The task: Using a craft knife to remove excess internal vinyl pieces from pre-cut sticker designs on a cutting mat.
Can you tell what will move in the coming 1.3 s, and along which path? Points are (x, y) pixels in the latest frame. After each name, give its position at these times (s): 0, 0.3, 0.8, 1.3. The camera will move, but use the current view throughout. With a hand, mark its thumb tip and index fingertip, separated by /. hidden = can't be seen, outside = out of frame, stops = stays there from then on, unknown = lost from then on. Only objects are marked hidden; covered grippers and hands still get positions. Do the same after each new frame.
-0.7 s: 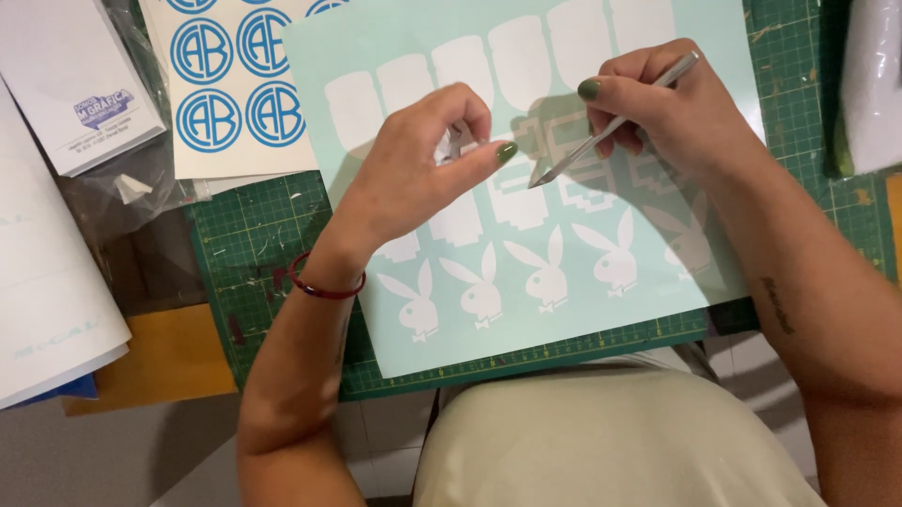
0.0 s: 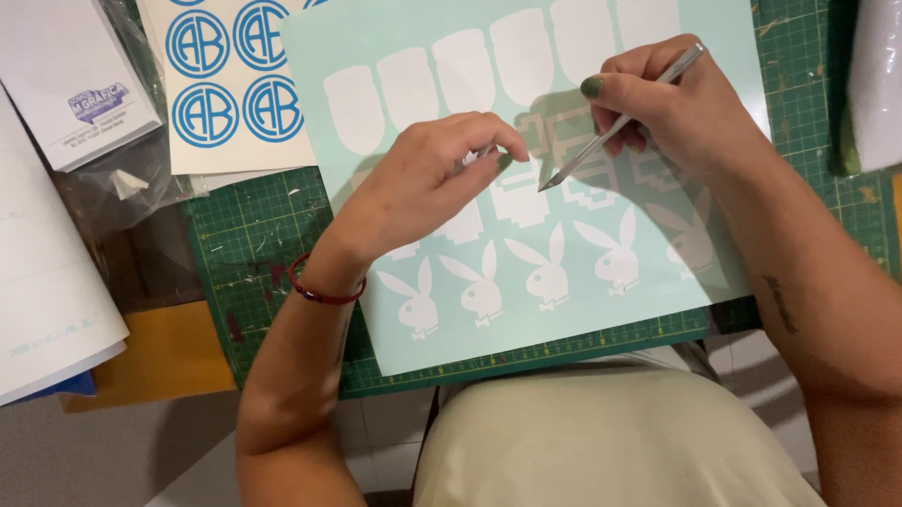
wad of white vinyl scraps: (475, 155) (482, 173) hidden hidden
tiny white vinyl piece: (521, 184) (534, 191) (536, 199) (530, 208)
left hand: (490, 155)/(521, 163) (513, 193)/(507, 182) (522, 192)/(519, 193) (510, 190)/(508, 200)

